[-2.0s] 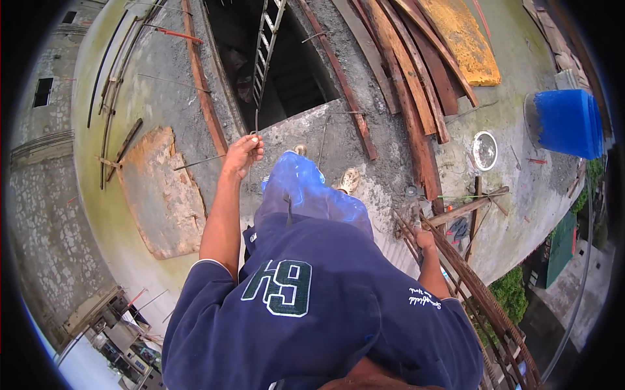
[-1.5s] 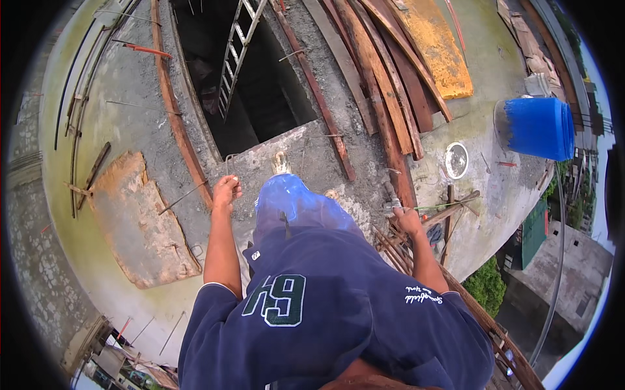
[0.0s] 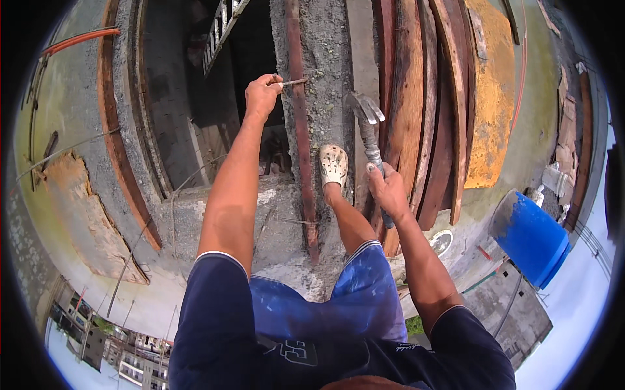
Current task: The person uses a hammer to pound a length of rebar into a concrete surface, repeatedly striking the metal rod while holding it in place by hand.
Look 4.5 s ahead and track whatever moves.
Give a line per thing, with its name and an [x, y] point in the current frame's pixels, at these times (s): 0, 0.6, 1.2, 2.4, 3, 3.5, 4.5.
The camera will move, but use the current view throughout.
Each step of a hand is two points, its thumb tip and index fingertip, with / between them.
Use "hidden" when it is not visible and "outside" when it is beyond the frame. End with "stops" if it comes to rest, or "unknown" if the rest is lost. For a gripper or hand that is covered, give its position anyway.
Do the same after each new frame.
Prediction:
claw hammer with wrapped handle: [370, 141] [343, 99] [328, 92] [416, 79] [426, 118] [426, 99] [325, 208]
left hand: [282, 83]/[282, 79] [299, 75]/[301, 71] [293, 78]/[290, 72] [270, 101]/[270, 86] [271, 100]/[273, 83] [269, 100]/[272, 82] [296, 204]/[296, 210]
right hand: [371, 164]/[371, 172] [348, 114]/[348, 127] [334, 106]/[342, 116] [382, 113]/[359, 109] [393, 124]/[368, 102] [383, 103]/[360, 94] [346, 194]/[349, 183]

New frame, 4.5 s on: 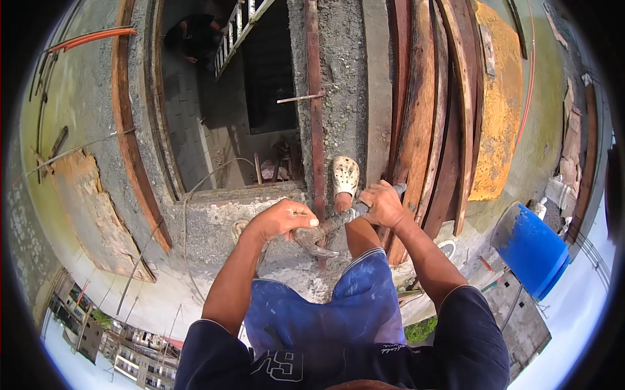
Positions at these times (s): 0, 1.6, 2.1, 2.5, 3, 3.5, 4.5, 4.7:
claw hammer with wrapped handle: [342, 218] [360, 120] [338, 108] [330, 143] [332, 166] [327, 244] [303, 172] [355, 133]
left hand: [317, 215]/[316, 220] [357, 115]/[352, 119] [344, 119]/[341, 125] [322, 178]/[318, 179] [329, 216]/[327, 216] [297, 256]/[301, 256] [252, 269]/[234, 260] [250, 270]/[232, 262]
right hand: [360, 206]/[363, 196] [355, 120]/[357, 117] [343, 123]/[345, 119] [325, 162]/[337, 161] [332, 196]/[344, 192] [338, 250]/[331, 224] [313, 181]/[319, 175] [344, 147]/[350, 145]

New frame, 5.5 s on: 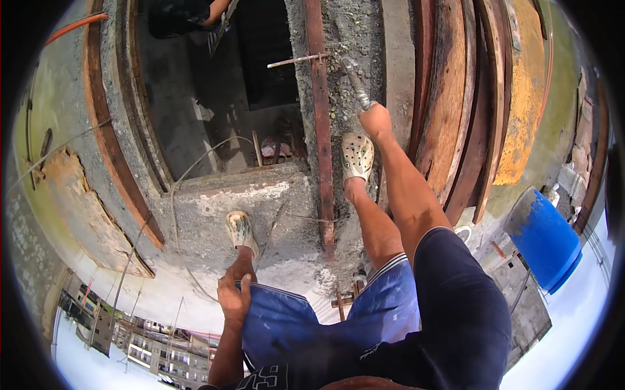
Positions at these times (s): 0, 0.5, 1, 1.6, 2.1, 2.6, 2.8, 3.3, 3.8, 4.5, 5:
claw hammer with wrapped handle: [358, 88] [356, 83] [338, 87] [382, 116] [327, 106] [344, 114] [379, 109] [350, 71] [389, 103] [343, 109] [369, 137]
left hand: [246, 273]/[229, 266] [247, 273]/[230, 264] [245, 269]/[227, 260] [252, 284]/[237, 276] [251, 284]/[237, 275] [252, 282]/[238, 274] [252, 283]/[238, 276] [277, 284]/[262, 277] [274, 292]/[253, 284] [264, 301]/[239, 292] [269, 301]/[248, 295]
right hand: [366, 108]/[372, 109] [353, 101]/[361, 98] [347, 106]/[354, 100] [368, 114]/[363, 124] [331, 94]/[322, 104] [333, 111]/[333, 123] [385, 125]/[391, 128] [360, 85]/[379, 74] [391, 113]/[388, 135] [343, 107]/[336, 127] [384, 136]/[397, 118]

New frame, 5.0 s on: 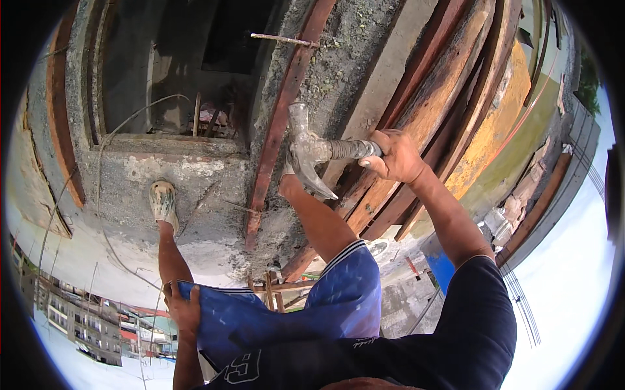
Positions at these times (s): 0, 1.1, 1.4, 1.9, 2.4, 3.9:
claw hammer with wrapped handle: [342, 149] [359, 80] [316, 163] [387, 110] [315, 107] [333, 117]
left hand: [195, 288]/[173, 278] [199, 284]/[178, 275] [189, 283]/[170, 275] [181, 281]/[163, 271] [180, 278]/[163, 267] [184, 282]/[166, 272]
right hand: [359, 155]/[375, 139] [352, 100]/[374, 89] [329, 168]/[346, 152] [400, 105]/[380, 106] [324, 92]/[307, 103] [339, 134]/[350, 133]

